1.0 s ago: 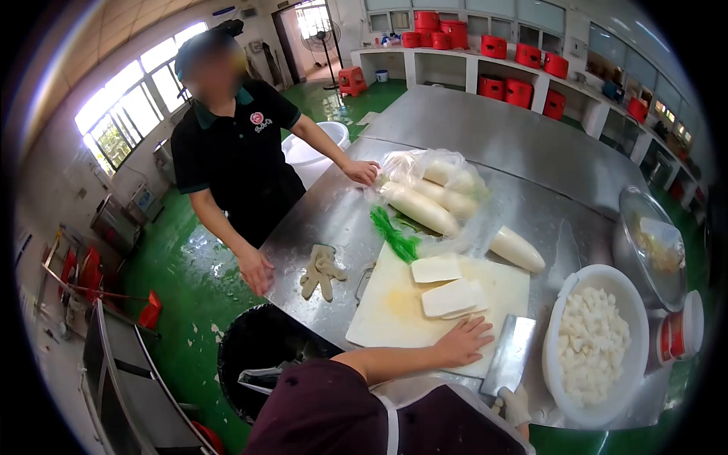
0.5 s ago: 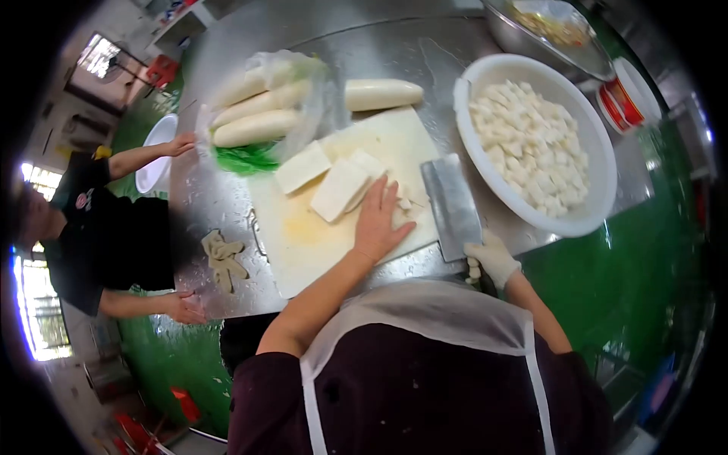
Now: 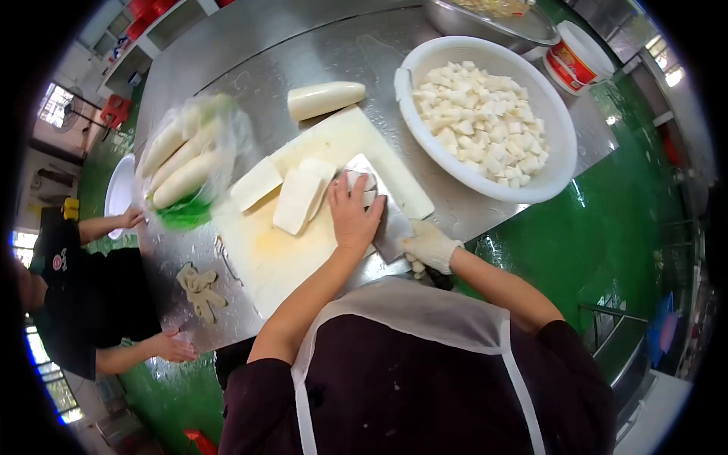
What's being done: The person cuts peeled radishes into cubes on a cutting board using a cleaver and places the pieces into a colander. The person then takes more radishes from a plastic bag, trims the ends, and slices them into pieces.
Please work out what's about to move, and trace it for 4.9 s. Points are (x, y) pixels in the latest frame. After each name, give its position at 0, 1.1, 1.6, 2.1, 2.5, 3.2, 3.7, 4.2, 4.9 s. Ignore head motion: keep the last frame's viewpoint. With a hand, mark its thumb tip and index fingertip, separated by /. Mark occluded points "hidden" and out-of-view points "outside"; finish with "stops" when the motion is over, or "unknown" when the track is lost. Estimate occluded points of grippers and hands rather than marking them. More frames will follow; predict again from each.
steel cleaver: (381, 214) (443, 128) (395, 180) (406, 176) (396, 178) (392, 182) (398, 175) (350, 165) (350, 165)
flat white radish slab: (297, 201) (297, 201) (309, 184) (330, 213) (329, 240) stops
clear plastic bag of peeled radishes: (191, 157) (178, 173) stops
printed plastic packet of yellowish food: (495, 6) (495, 6) (495, 6) (495, 6) (495, 6) (495, 6) (495, 6) (495, 6) outside
left hand: (379, 199)/(364, 177) (212, 161)/(200, 159) (322, 204)/(295, 171) (329, 237)/(331, 192) (328, 265)/(328, 234) (430, 164)/(433, 127) (292, 258)/(272, 238) (282, 249)/(265, 234) (289, 245)/(271, 234)
right hand: (401, 246)/(401, 244) (458, 191)/(459, 174) (424, 213)/(433, 206) (424, 223)/(436, 214) (425, 218)/(434, 210) (421, 218)/(428, 205) (430, 215)/(435, 206) (444, 76)/(440, 73) outside

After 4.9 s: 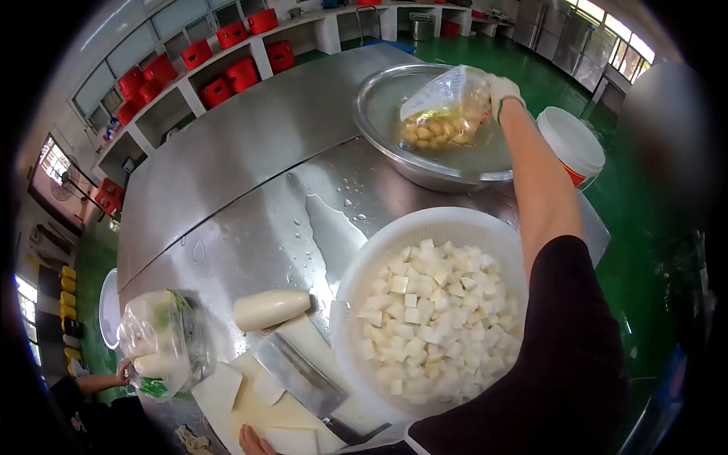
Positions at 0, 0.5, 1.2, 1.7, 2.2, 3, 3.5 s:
steel cleaver: (305, 381) (305, 381) (305, 381) (305, 381) (295, 378) (301, 439) (276, 428)
printed plastic packet of yellowish food: (446, 110) (426, 102) (444, 130) stops
left hand: (265, 438)/(249, 427) (263, 440)/(246, 429) (260, 443)/(248, 431) outside/(263, 448) outside/(291, 454) (292, 453)/(287, 444) (288, 452)/(285, 445)
right hand: (487, 91)/(489, 87) (456, 40)/(444, 44) outside (355, 442)/(359, 423) (332, 450)/(325, 423) outside (307, 449)/(312, 443)

